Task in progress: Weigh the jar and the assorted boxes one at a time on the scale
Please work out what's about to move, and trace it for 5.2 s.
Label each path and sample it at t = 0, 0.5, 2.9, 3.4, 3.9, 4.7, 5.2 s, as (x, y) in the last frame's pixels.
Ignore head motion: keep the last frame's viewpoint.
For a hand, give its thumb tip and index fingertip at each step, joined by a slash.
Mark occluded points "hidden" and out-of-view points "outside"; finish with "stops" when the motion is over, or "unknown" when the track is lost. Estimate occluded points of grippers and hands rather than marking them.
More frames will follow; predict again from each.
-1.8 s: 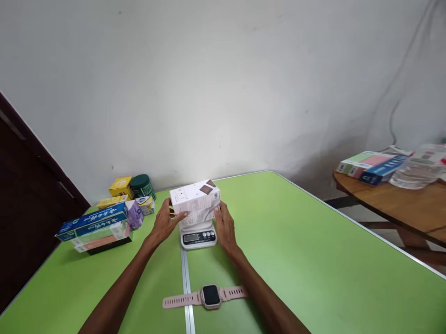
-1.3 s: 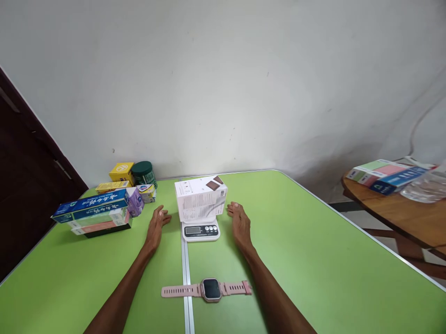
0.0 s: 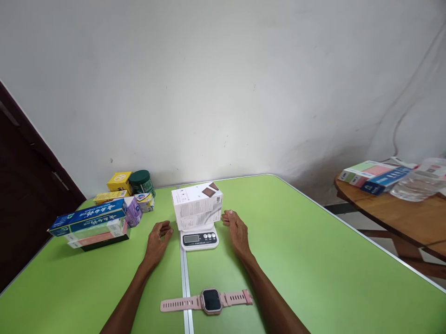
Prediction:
white carton with brown squares: (197, 206) (197, 206) (197, 206) (80, 266) (136, 234) (194, 204) (193, 204)
left hand: (173, 229)/(170, 224) (173, 229)/(170, 224) (59, 298)/(54, 300) (81, 285)/(66, 286) (139, 267)/(116, 252) (183, 228)/(171, 211) (177, 228)/(171, 218)
right hand: (230, 210)/(222, 214) (230, 210)/(222, 215) (107, 275)/(117, 257) unknown

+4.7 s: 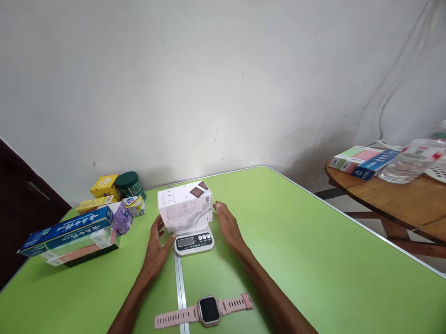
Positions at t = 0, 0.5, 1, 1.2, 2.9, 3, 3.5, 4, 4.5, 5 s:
white carton with brown squares: (185, 206) (185, 206) (183, 203) (190, 200) (226, 171) stops
blue toothpaste box: (66, 231) (66, 231) (66, 231) (66, 231) (66, 231) (66, 231) (70, 232) (133, 218) (187, 219) (188, 218)
left hand: (174, 234)/(162, 215) (168, 234)/(162, 222) (176, 219)/(164, 201) (182, 212)/(174, 195) (117, 265)/(111, 253) (81, 270)/(59, 264) (36, 247)/(38, 243) (118, 249)/(92, 233) (168, 239)/(153, 223) (153, 236)/(148, 226)
right hand: (215, 206)/(208, 204) (219, 209)/(207, 212) (209, 213)/(205, 207) (211, 209)/(207, 208) (225, 212)/(224, 210) (205, 214)/(205, 211) (91, 233)/(105, 212) (156, 219)/(168, 198) (209, 222)/(212, 211) (220, 220)/(216, 217)

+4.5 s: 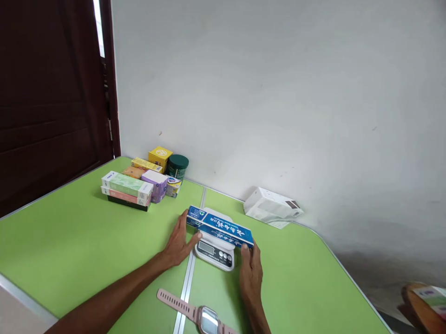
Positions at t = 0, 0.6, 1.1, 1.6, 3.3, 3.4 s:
blue toothpaste box: (220, 227) (218, 227) (216, 226) (280, 236) (276, 229) (276, 229)
left hand: (199, 234)/(187, 210) (186, 222)/(180, 209) (200, 225)/(193, 205) (256, 232)/(251, 220) (253, 240)/(249, 207) (219, 238)/(216, 206)
right hand: (244, 246)/(245, 237) (256, 253)/(246, 245) (252, 245)/(240, 237) (327, 259)/(307, 256) (294, 247)/(303, 246) (285, 246)/(288, 238)

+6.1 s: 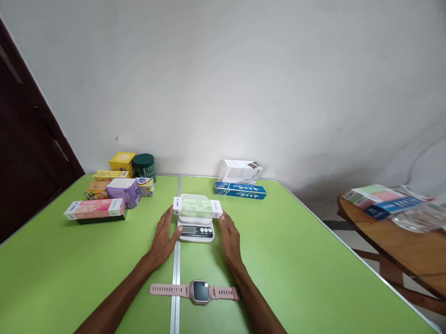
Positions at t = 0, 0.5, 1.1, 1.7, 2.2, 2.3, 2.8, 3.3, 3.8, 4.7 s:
light green and white box: (198, 207) (246, 183) (243, 185) stops
pink and white box: (95, 209) (95, 209) (95, 209) (100, 210) (122, 210) (129, 209) (171, 199) (195, 208) (195, 208) (245, 177)
left hand: (179, 226)/(173, 206) (237, 193)/(225, 178) (224, 205)/(214, 188) (75, 207)/(64, 209) (102, 210)/(102, 211) (109, 210)/(107, 209) (152, 213)/(145, 198) (170, 212)/(167, 205) (168, 215)/(163, 205) (240, 183)/(226, 170)
right hand: (223, 216)/(219, 208) (272, 188)/(262, 187) (252, 194)/(253, 190) (130, 217)/(135, 206) (129, 218)/(140, 202) (136, 218)/(147, 201) (185, 202)/(195, 188) (228, 210)/(222, 205) (227, 212)/(220, 208) (264, 174)/(261, 174)

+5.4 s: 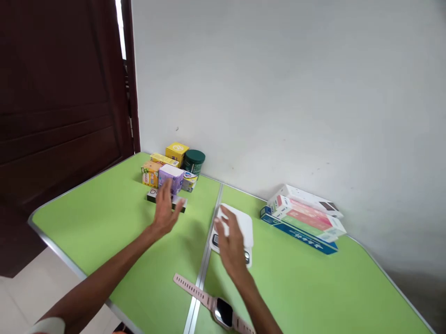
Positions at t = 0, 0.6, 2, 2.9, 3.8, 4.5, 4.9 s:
black and silver box: (166, 200) (166, 202) (238, 220) (318, 219) (317, 208) stops
left hand: (182, 199)/(171, 181) (159, 194)/(152, 189) (208, 210)/(202, 200) (302, 225)/(284, 197) (235, 217)/(228, 195) (164, 183)/(158, 176) (166, 185)/(162, 178)
right hand: (217, 219)/(220, 206) (177, 206)/(183, 201) (282, 248)/(269, 241) unknown

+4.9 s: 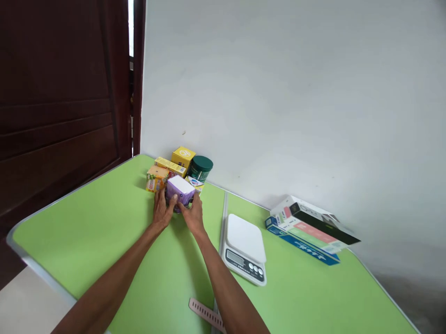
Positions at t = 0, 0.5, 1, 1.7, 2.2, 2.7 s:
purple and white pack: (180, 192) (240, 215) (257, 226) (252, 225) (283, 232) (372, 281)
left hand: (174, 195)/(168, 186) (231, 232)/(226, 209) (237, 236)/(231, 216) (221, 222)/(214, 213) (304, 253)/(280, 222) (419, 333)/(346, 260)
right hand: (178, 201)/(188, 190) (241, 226)/(247, 211) (273, 242)/(277, 224) (282, 259)/(274, 252) (295, 247)/(296, 231) (379, 292)/(375, 281)

